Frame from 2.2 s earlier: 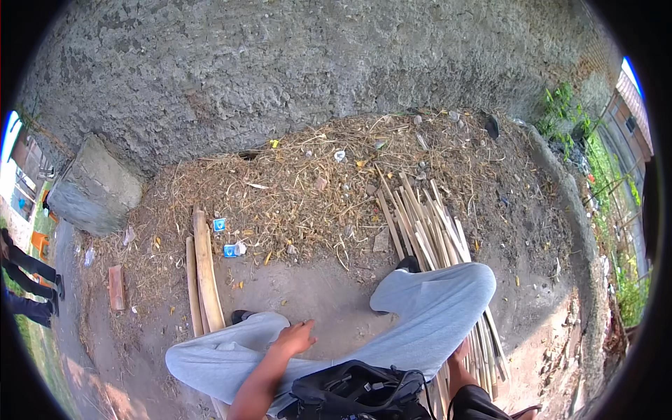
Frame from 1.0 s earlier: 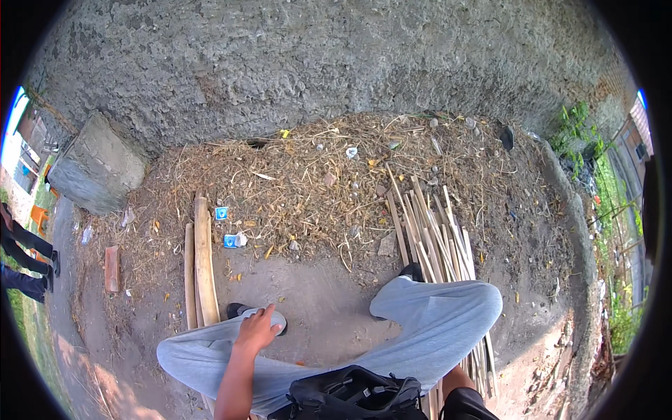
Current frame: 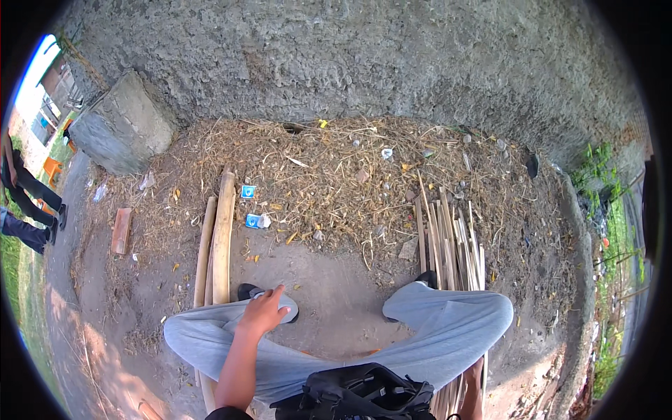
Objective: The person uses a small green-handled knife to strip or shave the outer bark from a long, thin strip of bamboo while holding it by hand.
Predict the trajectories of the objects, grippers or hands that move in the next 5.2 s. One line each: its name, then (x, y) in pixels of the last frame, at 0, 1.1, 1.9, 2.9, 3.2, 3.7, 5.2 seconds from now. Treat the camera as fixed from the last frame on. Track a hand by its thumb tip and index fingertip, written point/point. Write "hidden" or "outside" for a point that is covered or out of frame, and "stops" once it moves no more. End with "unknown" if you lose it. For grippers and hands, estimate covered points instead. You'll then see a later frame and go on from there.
long flat bamboo strip: hidden hidden hidden (228, 245) (228, 245) (228, 245) (225, 298)
thin pale bamboo strip: hidden hidden (455, 243) (458, 230) (461, 229) (459, 230) (456, 236)
long wide bamboo pole: (220, 283) (220, 283) (220, 283) (212, 305) (209, 305) (211, 303) (188, 272)
short thick bamboo pole: hidden hidden hidden (171, 397) (164, 389) (154, 378) (154, 378)
left hand: (288, 309)/(280, 285) (283, 290)/(276, 264) (260, 311)/(259, 291) (223, 335)/(212, 331) (224, 337)/(212, 332) (227, 341)/(213, 336) (219, 357)/(204, 353)

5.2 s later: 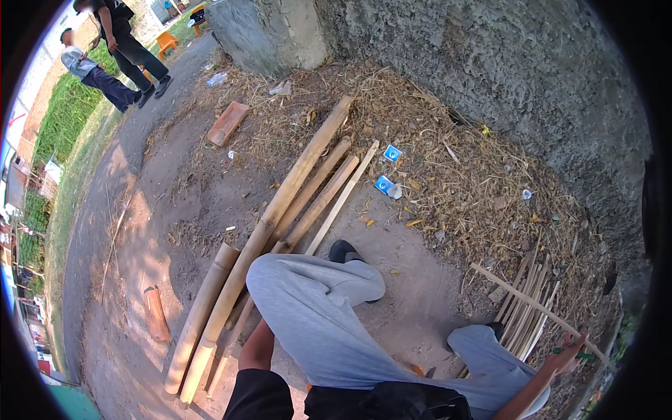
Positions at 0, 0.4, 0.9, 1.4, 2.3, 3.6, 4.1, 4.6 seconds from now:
green-handled knife: (570, 353) (573, 359) hidden (529, 390) (573, 381) (556, 382) (480, 415) hidden
long flat bamboo strip: (315, 244) (319, 244) (280, 217) (259, 130) (462, 215) (553, 307) (508, 353) (507, 347)
thin pale bamboo strip: (546, 312) (557, 319) hidden (558, 361) hidden hidden hidden hidden
left hand: (270, 295)/(256, 283) (278, 301)/(267, 289) (231, 298)/(223, 288) (177, 239)/(171, 220) (435, 188)/(456, 181) (404, 220)/(422, 199) (330, 195)/(328, 188) (334, 208)/(335, 201)

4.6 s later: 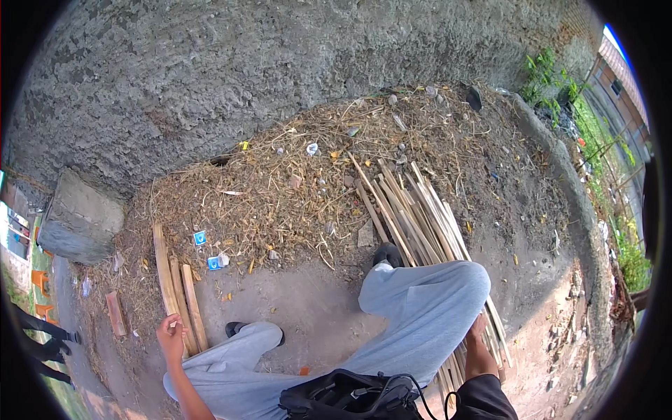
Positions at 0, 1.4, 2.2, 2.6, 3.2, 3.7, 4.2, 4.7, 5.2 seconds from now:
green-handled knife: hidden hidden (567, 225) (290, 265) (327, 249) (327, 257) (321, 258) (274, 306) (276, 312)
long flat bamboo strip: (433, 247) (434, 244) (490, 121) (317, 229) (287, 246) (300, 254) (272, 275) (283, 264) (276, 265)
left hand: (179, 322)/(177, 317) (189, 331)/(184, 321) (186, 319)/(176, 308) (223, 313)/(200, 290) (230, 304)/(220, 298) (255, 304)/(232, 283) (243, 320)/(227, 313) (254, 344)/(265, 345) (254, 345)/(269, 343)
right hand: (462, 315)/(468, 315) (459, 308)/(460, 305) (572, 231)/(573, 202) (303, 243)/(284, 239) (336, 239)/(316, 220) (337, 248)/(323, 234) (309, 260)/(315, 251) (287, 314)/(276, 298) (297, 326)/(276, 299)

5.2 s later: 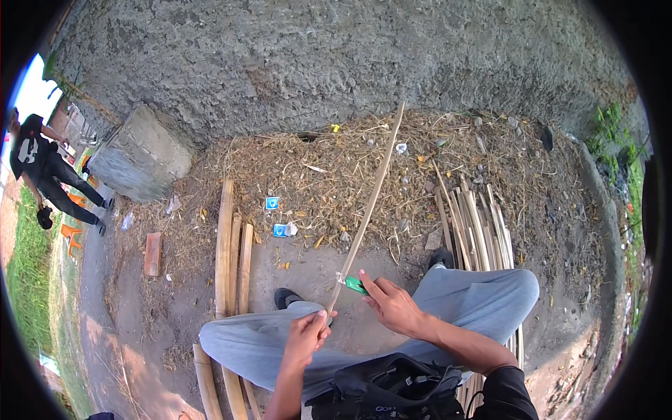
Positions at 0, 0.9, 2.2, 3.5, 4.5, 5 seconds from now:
green-handled knife: (356, 285) (349, 292) (373, 261) (343, 314) (397, 233) (411, 229)
long flat bamboo strip: (357, 244) (353, 244) (360, 262) (351, 268) (355, 295) (348, 277)
left hand: (323, 312)/(336, 314) (323, 310)/(335, 314) (323, 338)/(334, 345) (315, 343)/(327, 351) (295, 380)/(295, 395) (297, 371)/(300, 386)
right hand: (370, 303)/(362, 271) (364, 303)/(355, 285) (379, 273)/(380, 257) (352, 324)/(347, 306) (402, 242)/(403, 230) (413, 231)/(413, 221)

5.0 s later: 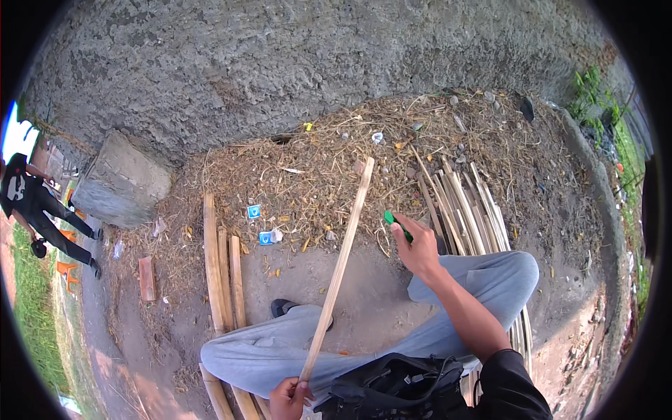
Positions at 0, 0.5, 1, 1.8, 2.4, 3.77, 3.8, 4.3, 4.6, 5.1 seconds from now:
green-handled knife: (395, 223) (336, 319) (334, 324) (344, 290) (370, 242) (384, 249) (380, 257) (340, 322) (340, 320) (348, 293)
long flat bamboo strip: (337, 278) (334, 264) (331, 266) (337, 276) (346, 287) (329, 272) (329, 272) (346, 283) (336, 276) (341, 276)
left hand: (299, 379)/(304, 393) (318, 344)/(323, 344) (319, 343)/(329, 343) (320, 354)/(331, 356) (312, 382)/(317, 400) (312, 364)/(317, 360) (314, 360)/(319, 353) (324, 338)/(336, 335) (320, 336)/(334, 330) (321, 349)/(335, 345)
right hand: (396, 225)/(396, 214) (344, 329)/(340, 310) (344, 332)/(341, 315) (351, 300)/(352, 283) (374, 253)/(378, 242) (390, 250)/(388, 249) (386, 258)/(385, 254) (349, 330)/(347, 314) (350, 329)/(348, 314) (355, 302)/(358, 289)

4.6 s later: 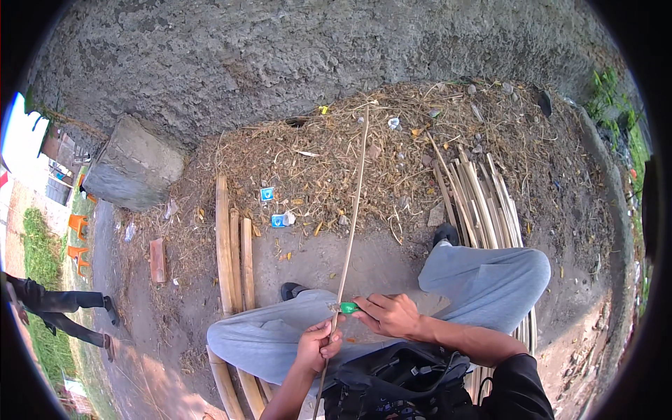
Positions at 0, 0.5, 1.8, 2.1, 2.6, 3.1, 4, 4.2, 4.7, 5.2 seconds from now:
green-handled knife: (348, 308) (357, 280) (417, 211) (422, 234) (403, 265) (381, 249) (357, 283) (353, 296) (357, 301) (390, 248)
long flat bamboo strip: (346, 262) (351, 263) (356, 308) (345, 275) (332, 257) (362, 259) (298, 249) (300, 239) (343, 219) (292, 227)
left hand: (327, 323)/(342, 317) (328, 336)/(342, 332) (297, 393)/(301, 404) (300, 373)/(306, 380) (306, 348)/(308, 340) (319, 353)/(314, 338) (318, 332)/(312, 334) (328, 307)/(320, 303) (335, 300)/(332, 300) (310, 279)/(288, 258)
right hand: (357, 317)/(356, 301) (364, 290)/(368, 276) (419, 216)/(421, 212) (423, 217)/(411, 226) (401, 259)/(407, 255) (385, 261)/(387, 245) (369, 289)/(368, 275) (364, 300)/(362, 286) (368, 307)/(364, 292) (393, 256)/(399, 241)

